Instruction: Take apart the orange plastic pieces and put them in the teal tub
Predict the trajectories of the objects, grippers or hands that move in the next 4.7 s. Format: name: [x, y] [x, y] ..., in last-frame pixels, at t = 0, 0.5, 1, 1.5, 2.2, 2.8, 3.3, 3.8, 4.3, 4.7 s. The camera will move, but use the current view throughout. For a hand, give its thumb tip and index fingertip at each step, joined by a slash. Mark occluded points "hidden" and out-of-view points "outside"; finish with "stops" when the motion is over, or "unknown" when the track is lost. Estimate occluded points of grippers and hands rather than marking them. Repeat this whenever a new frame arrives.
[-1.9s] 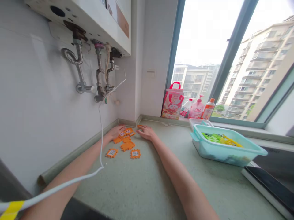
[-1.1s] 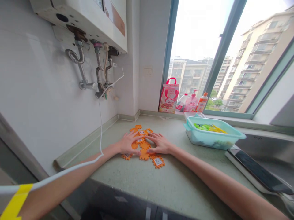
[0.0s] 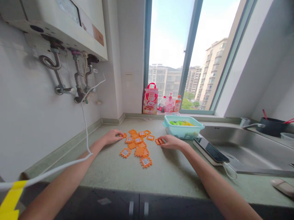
stack of orange plastic tiles: [160, 141] [151, 137] [150, 137] [152, 139] [143, 144] [143, 149] [144, 159] [145, 158] [146, 149] [146, 148]
small stack of orange plastic tiles: [122, 136] [129, 140] [129, 139] [130, 138] [133, 141] [133, 142] [130, 142] [126, 151] [129, 143] [133, 144]
left hand: [123, 138]/[124, 137] [127, 142]/[129, 137] [128, 144]/[130, 138] [129, 141]/[130, 136] [132, 145]/[135, 137] [134, 148]/[135, 141] [127, 147]/[132, 141] [122, 157]/[129, 148] [127, 149]/[130, 143] [133, 150]/[135, 142]
right hand: [161, 144]/[158, 143] [153, 137]/[152, 134] [150, 139]/[150, 138] [154, 141]/[153, 140] [145, 146]/[143, 143] [143, 154]/[141, 150] [149, 163]/[144, 158] [149, 166]/[145, 158] [150, 154]/[148, 149] [149, 154]/[147, 148]

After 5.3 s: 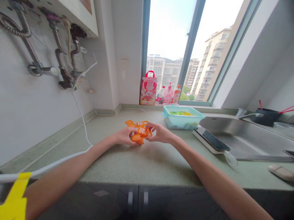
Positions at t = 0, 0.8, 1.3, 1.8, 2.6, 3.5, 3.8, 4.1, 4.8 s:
stack of orange plastic tiles: [145, 131] [140, 137] [142, 136] [186, 105] hidden [174, 112] stops
small stack of orange plastic tiles: [137, 139] [131, 137] [130, 136] [130, 136] [132, 135] [137, 126] [139, 128] [134, 127] [136, 128]
orange square frame tile: hidden hidden hidden [144, 133] [144, 133] [141, 132] [140, 138] [140, 143] [140, 143]
left hand: [137, 144]/[137, 139] [133, 148]/[133, 136] [135, 146]/[130, 138] [135, 145]/[131, 137] [136, 139]/[131, 134] [142, 131]/[142, 123] [143, 135]/[145, 126] [132, 126]/[133, 122] [135, 130]/[135, 124]
right hand: [146, 138]/[146, 132] [140, 147]/[140, 136] [143, 142]/[143, 134] [181, 109]/[188, 104] [160, 118]/[158, 115] [148, 121]/[145, 118] [147, 123]/[144, 119] [146, 130]/[144, 129] [143, 128]/[144, 125]

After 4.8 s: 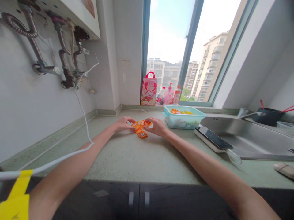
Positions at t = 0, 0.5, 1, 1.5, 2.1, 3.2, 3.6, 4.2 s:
bunch of orange plastic frames and tiles: [146, 124] [144, 128] [144, 125] [148, 125] [151, 120] [147, 125] [146, 122] [142, 126]
left hand: [136, 129]/[136, 123] [139, 133]/[141, 125] [136, 130]/[138, 129] [136, 129]/[136, 128] [135, 128]/[133, 128] [137, 129]/[135, 128] [139, 132]/[139, 122] [131, 115]/[135, 114]
right hand: [144, 127]/[145, 124] [140, 130]/[140, 128] [144, 128]/[143, 124] [149, 129]/[148, 126] [151, 123]/[151, 120] [146, 129]/[146, 125] [146, 125]/[147, 122] [141, 131]/[141, 125]

